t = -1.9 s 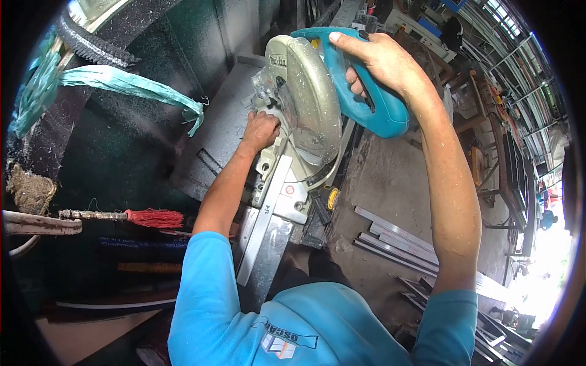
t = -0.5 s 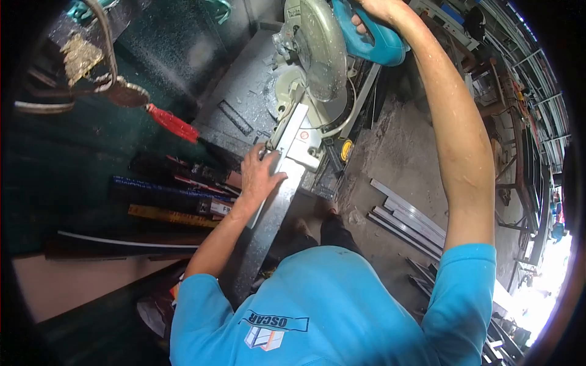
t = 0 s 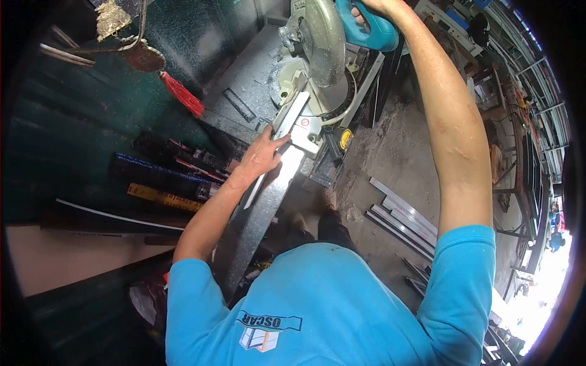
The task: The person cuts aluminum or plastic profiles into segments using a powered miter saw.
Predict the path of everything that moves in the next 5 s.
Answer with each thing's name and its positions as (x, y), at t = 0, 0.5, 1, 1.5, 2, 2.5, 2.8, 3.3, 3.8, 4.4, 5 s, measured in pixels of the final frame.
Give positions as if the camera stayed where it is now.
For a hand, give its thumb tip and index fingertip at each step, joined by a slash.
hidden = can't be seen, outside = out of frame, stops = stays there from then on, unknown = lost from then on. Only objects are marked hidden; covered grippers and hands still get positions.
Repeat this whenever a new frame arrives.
miter saw with teal handle: (328, 38) (326, 37) (325, 35) (325, 32) (325, 30) (324, 31) (326, 35) (326, 55) (326, 57) stops
black and silver aluminum profile: (275, 148) (270, 146) (272, 136) (266, 140) (259, 138) (260, 138) (263, 137) (275, 133) stops
left hand: (277, 154)/(288, 133) (273, 153)/(281, 129) (281, 138)/(285, 119) (281, 142)/(287, 119) (278, 143)/(285, 115) (279, 140)/(285, 114) (279, 140)/(287, 113) (279, 141)/(287, 114) (284, 135)/(287, 113) (281, 138)/(288, 113) (281, 140)/(288, 113)
right hand: outside/(351, 1) outside/(350, 3) outside outside/(350, 4) outside/(351, 3) outside outside/(353, 2) (354, 27)/(370, 28) (354, 32)/(367, 36) (354, 32)/(365, 41) (356, 35)/(366, 43)

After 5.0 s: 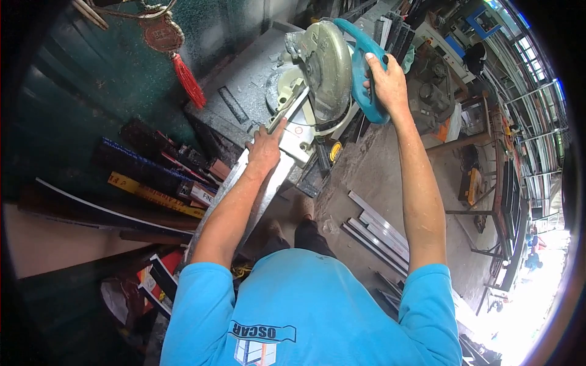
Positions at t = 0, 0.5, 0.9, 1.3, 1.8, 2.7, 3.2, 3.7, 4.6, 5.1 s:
right hand: (368, 54)/(374, 62) (386, 42)/(366, 55) (382, 28)/(369, 47) (384, 43)/(371, 58) (384, 48)/(370, 60) (383, 53)/(369, 65) (383, 51)/(370, 63) (383, 54)/(369, 66) (383, 62)/(368, 75) (380, 76)/(366, 84)

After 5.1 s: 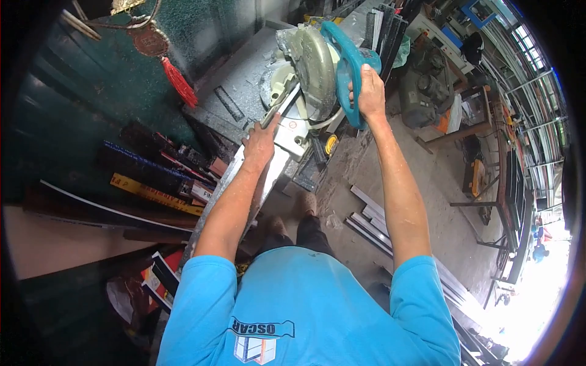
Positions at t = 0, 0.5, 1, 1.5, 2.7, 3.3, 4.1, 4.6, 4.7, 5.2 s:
miter saw with teal handle: (318, 71) (319, 74) (320, 64) (323, 52) (326, 54) (320, 55) (318, 60) stops
black and silver aluminum profile: (266, 135) (265, 137) (265, 136) (251, 159) (249, 173) (277, 153) (279, 142) stops
left hand: (267, 137)/(277, 115) (269, 136)/(277, 115) (271, 136)/(275, 116) (243, 165)/(242, 149) (240, 177)/(248, 171) (281, 139)/(279, 137) (288, 126)/(283, 129) stops
right hand: (366, 65)/(354, 74) (364, 76)/(353, 83) (368, 37)/(356, 51) (365, 15)/(354, 29) (364, 16)/(354, 34) (365, 15)/(354, 38) (369, 33)/(358, 52) (369, 38)/(358, 55) stops

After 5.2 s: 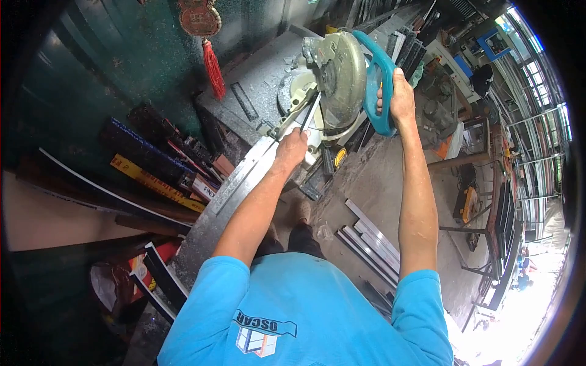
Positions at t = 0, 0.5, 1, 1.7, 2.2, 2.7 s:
miter saw with teal handle: (346, 79) (345, 79) (343, 83) (342, 89) (352, 71) (351, 52)
black and silver aluminum profile: (293, 145) (294, 146) (294, 146) (295, 147) (275, 179) (162, 277)
left hand: (305, 132)/(299, 134) (306, 131)/(300, 134) (305, 132)/(300, 133) (306, 131)/(300, 133) (280, 176)/(277, 169) (176, 292)/(166, 291)
right hand: (399, 68)/(384, 82) (398, 69)/(383, 84) (396, 80)/(380, 88) (389, 96)/(374, 102) (392, 43)/(411, 42) (392, 36)/(406, 23)

